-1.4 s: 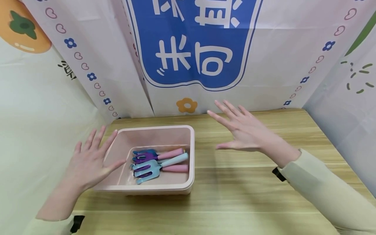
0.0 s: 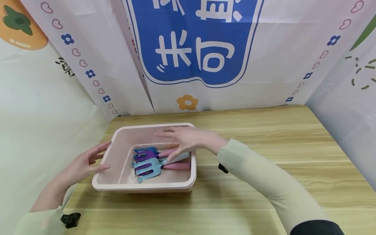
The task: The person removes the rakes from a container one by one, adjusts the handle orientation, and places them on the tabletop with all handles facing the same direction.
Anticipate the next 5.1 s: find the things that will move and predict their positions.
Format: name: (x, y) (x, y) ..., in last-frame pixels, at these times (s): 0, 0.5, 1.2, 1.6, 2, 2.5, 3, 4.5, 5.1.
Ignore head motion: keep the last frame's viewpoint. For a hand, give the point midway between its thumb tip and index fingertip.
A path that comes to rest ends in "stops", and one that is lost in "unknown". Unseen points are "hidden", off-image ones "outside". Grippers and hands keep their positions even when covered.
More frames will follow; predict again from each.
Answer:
purple rake with pink handle: (159, 155) (159, 155) (159, 155) (159, 156) (160, 156) (159, 156) (158, 150) (179, 118) (202, 118)
right hand: (156, 147) (155, 153) (156, 153) (161, 154) (165, 155) (163, 154) (158, 149) (185, 127) (207, 125)

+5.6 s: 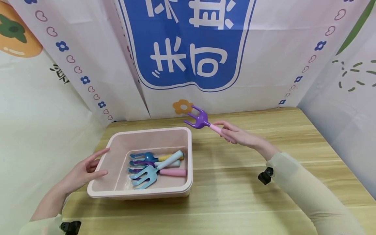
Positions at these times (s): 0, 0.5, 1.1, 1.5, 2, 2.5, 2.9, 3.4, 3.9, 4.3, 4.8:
purple rake with pink handle: (210, 125) (216, 128) (216, 129) (216, 132) (215, 133) (214, 136) (215, 134) (213, 133) stops
right hand: (212, 127) (216, 131) (215, 134) (214, 135) (213, 135) (213, 140) (212, 138) (208, 137) (207, 136) (207, 131) (200, 126)

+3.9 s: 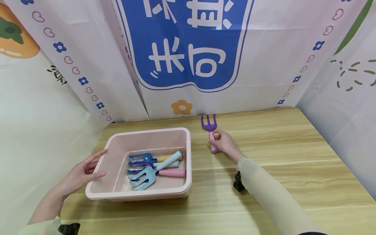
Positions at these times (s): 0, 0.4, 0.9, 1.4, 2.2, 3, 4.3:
right hand: (206, 136) (206, 131) (199, 127) (181, 123) (155, 140) (153, 159) (162, 167)

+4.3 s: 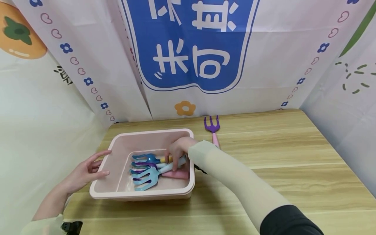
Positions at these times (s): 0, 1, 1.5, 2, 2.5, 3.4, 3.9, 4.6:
purple rake with pink handle: (162, 174) (162, 174) (162, 174) (161, 173) (162, 174) (161, 174) (160, 168) (159, 149)
light blue rake: (160, 172) (157, 186) stops
right hand: (165, 167) (163, 171) (158, 168) (165, 174) (165, 175) (166, 171) (166, 165) (165, 149)

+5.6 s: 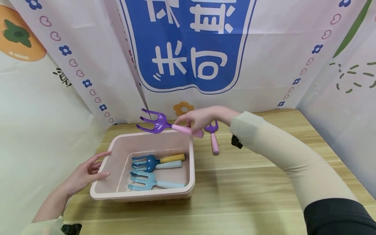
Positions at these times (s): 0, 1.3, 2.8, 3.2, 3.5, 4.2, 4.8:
purple rake with pink handle: (171, 126) (224, 126) (233, 134) stops
right hand: (179, 130) (227, 133) (229, 138) (228, 138) (228, 139) (220, 129) (191, 125)

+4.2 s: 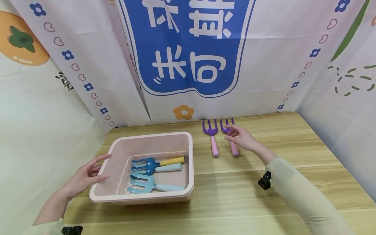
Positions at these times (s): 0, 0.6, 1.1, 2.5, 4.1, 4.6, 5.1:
blue rake with yellow handle: (159, 164) (159, 164) (159, 164) (159, 164) (158, 162) (155, 155) (150, 146)
right hand: (219, 132) (190, 128) (164, 137) (162, 164) (165, 161) (160, 156) (158, 148)

